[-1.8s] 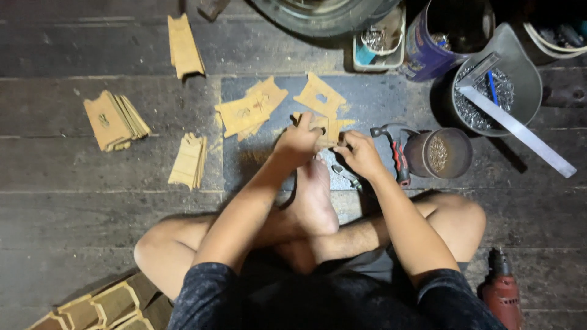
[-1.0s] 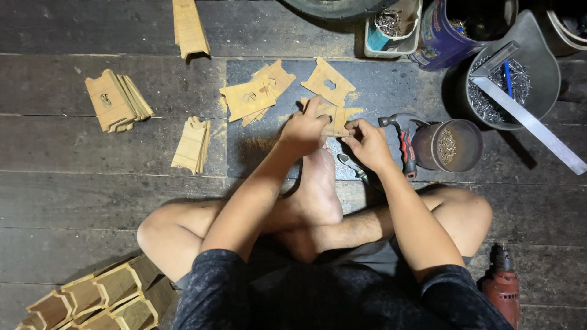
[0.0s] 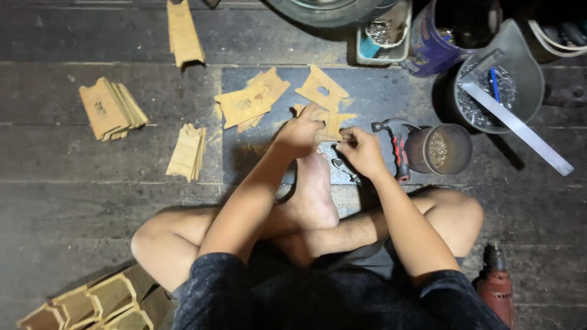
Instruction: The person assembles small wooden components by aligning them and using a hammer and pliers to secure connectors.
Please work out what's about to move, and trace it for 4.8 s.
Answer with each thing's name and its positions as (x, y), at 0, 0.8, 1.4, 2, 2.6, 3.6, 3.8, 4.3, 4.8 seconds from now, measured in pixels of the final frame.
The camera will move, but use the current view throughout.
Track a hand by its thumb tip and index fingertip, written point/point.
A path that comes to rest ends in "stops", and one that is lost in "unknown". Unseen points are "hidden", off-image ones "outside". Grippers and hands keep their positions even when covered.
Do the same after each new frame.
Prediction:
claw hammer with red and black handle: (398, 147) (398, 147) (392, 143) (356, 153) (357, 155) (358, 159) (358, 156) (363, 159) (387, 168)
left hand: (317, 142)/(322, 130) (319, 143)/(323, 130) (318, 144)/(324, 130) (314, 143)/(321, 130) (312, 137)/(322, 128) (315, 141)/(321, 133) (316, 141)/(322, 129) (319, 138)/(323, 117) (315, 148)/(332, 133)
right hand: (337, 146)/(340, 134) (362, 181)/(372, 165) (386, 157)/(394, 146) (351, 170)/(353, 151) (352, 171)/(355, 158) (352, 175)/(355, 172) (351, 173)/(354, 166) (354, 177)/(365, 156) (438, 158)/(445, 146)

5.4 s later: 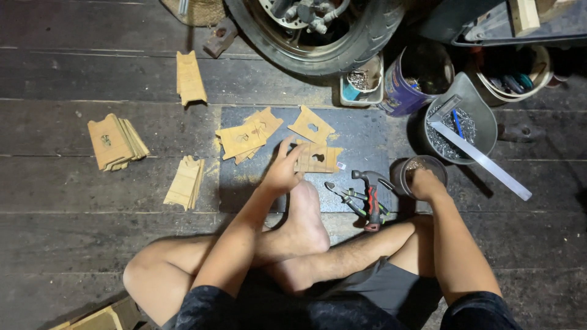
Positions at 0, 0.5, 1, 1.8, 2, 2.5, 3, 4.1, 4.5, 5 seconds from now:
claw hammer with red and black handle: (372, 196) (372, 196) (372, 196) (372, 196) (372, 196) (372, 196) (372, 196) (372, 190) (368, 185) (322, 182)
left hand: (305, 176)/(308, 145) (299, 172)/(302, 161) (301, 172)/(299, 162) (302, 173)/(296, 173) stops
right hand: (413, 184)/(413, 184) (411, 176)/(415, 172) (416, 180)/(414, 175) (407, 167)/(412, 157) (346, 160)/(353, 157) (309, 165)/(317, 167) (308, 166)/(316, 168) (364, 199)/(386, 186) (367, 189)/(376, 177) (311, 199)/(320, 168)

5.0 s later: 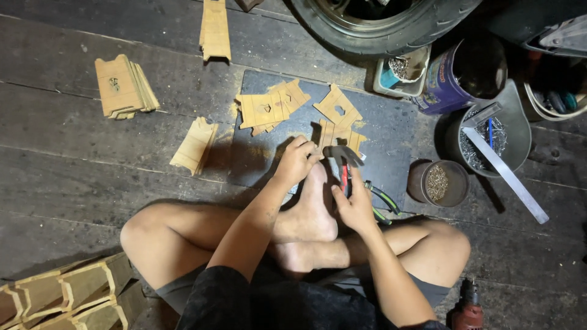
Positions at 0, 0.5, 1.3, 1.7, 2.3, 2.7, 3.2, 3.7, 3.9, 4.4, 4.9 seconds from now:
claw hammer with red and black handle: (345, 172) (347, 171) (359, 177) (356, 180) (352, 176) (351, 176) (356, 174) (358, 172) (351, 174) (352, 184) (392, 195)
left hand: (320, 156)/(313, 154) (320, 157)/(313, 155) (322, 149)/(312, 144) (320, 146)/(314, 139) (321, 145)/(316, 140) (318, 149)/(314, 143) (320, 148)/(315, 143) (318, 145)/(314, 141) (318, 148)/(312, 144) (320, 148)/(315, 142) (330, 156)/(322, 136)
right hand: (330, 188)/(346, 157) (332, 187)/(344, 163) (346, 190)/(364, 163) (344, 191)/(356, 168) (339, 186)/(346, 181) (336, 189)/(347, 167) (339, 189)/(352, 167) (341, 186)/(349, 180) (334, 189)/(342, 176) (338, 195)/(349, 175) (380, 201)/(395, 183)

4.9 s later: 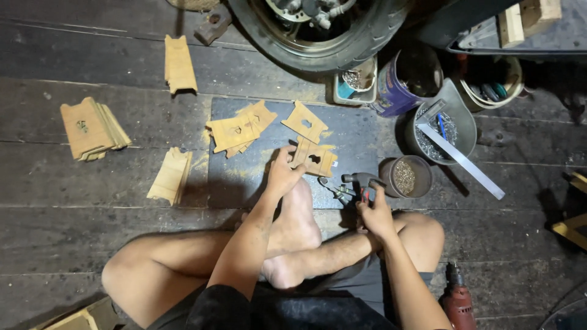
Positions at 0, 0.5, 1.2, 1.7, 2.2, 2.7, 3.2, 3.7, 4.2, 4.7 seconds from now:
claw hammer with red and black handle: (365, 192) (363, 192) (363, 192) (363, 192) (363, 192) (363, 192) (363, 192) (361, 189) (348, 179) (336, 169)
wooden assembly with cut-out hole: (313, 159) (313, 155) (313, 156) (311, 153) (311, 152) (310, 152) (310, 151) (311, 152) (309, 150) (307, 148)
left hand: (305, 166)/(295, 148) (308, 163)/(299, 154) (312, 160)/(295, 151) (311, 157)/(295, 141) (311, 156)/(295, 141) (311, 155)/(295, 141) (310, 154)/(295, 141) (308, 153)/(293, 142) stops
right hand: (358, 202)/(369, 183) (397, 180)/(398, 176) (407, 170)/(408, 169) (334, 162)/(335, 162) (319, 162)/(319, 165) (317, 162)/(318, 165) (313, 165)/(319, 163) (357, 200)/(374, 195) (348, 194)/(361, 178) (329, 187)/(334, 170)

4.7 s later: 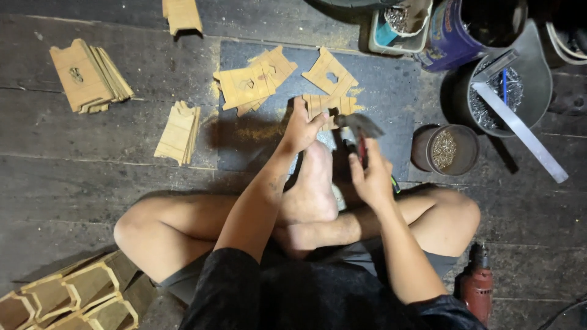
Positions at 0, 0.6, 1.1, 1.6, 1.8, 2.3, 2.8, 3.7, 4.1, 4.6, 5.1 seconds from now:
claw hammer with red and black handle: (361, 142) (355, 141) (356, 144) (353, 144) (359, 143) (360, 139) (352, 140) (377, 139) (391, 136) (388, 143) (388, 143)
wooden assembly with cut-out hole: (328, 110) (329, 109) (331, 111) (330, 110) (330, 109) (330, 108) (329, 110) (329, 108) (330, 111) (342, 147) (277, 132)
left hand: (328, 113)/(312, 98) (329, 113)/(310, 99) (331, 113)/(312, 97) (328, 113)/(309, 97) (327, 113)/(310, 96) (330, 112)/(312, 93) (327, 121)/(313, 106) (329, 113)/(315, 102) (332, 113)/(311, 98) (345, 146)/(330, 95) (302, 143)/(278, 116)
right hand: (350, 158)/(358, 138) (349, 156)/(356, 140) (350, 161)/(358, 145) (348, 159)/(354, 145) (350, 161)/(355, 152) (350, 160)/(355, 151) (348, 160)/(352, 142) (366, 155)/(376, 136) (379, 148)/(393, 126) (338, 162)/(350, 160) (334, 106)/(341, 93)

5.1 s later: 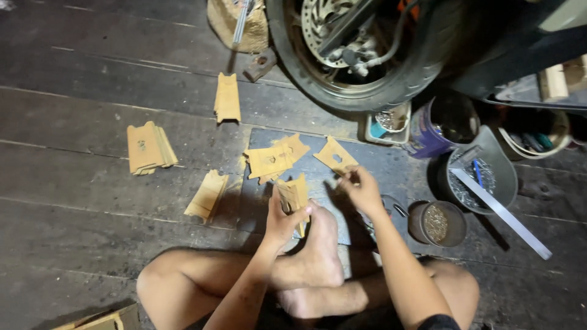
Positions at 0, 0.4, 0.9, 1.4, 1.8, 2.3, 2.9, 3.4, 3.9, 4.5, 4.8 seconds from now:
wooden assembly with cut-out hole: (293, 198) (278, 225) (213, 247) (252, 222) (323, 171) (340, 187) (334, 192) (330, 191) (326, 189) stops
plain notched wooden panel: (205, 195) (205, 195) (205, 195) (305, 183) (337, 198) (347, 203) (337, 207) (333, 206) (329, 205) stops
left hand: (315, 207)/(295, 185) (287, 242)/(257, 213) (201, 257)/(196, 245) (243, 231)/(248, 233) (330, 195)/(322, 179) (336, 206)/(337, 188) (323, 207)/(332, 180) (315, 205)/(312, 189) (308, 205)/(310, 193) (309, 202)/(309, 193) (309, 201)/(304, 195)
right hand: (339, 180)/(345, 171) (284, 174)/(283, 153) (219, 214)/(185, 202) (308, 185)/(316, 157) (343, 202)/(349, 196) (341, 205)/(351, 197) (345, 212)/(356, 205) (346, 210)/(351, 201) (344, 208)/(348, 203) (345, 206)/(349, 198) (345, 205)/(349, 197)

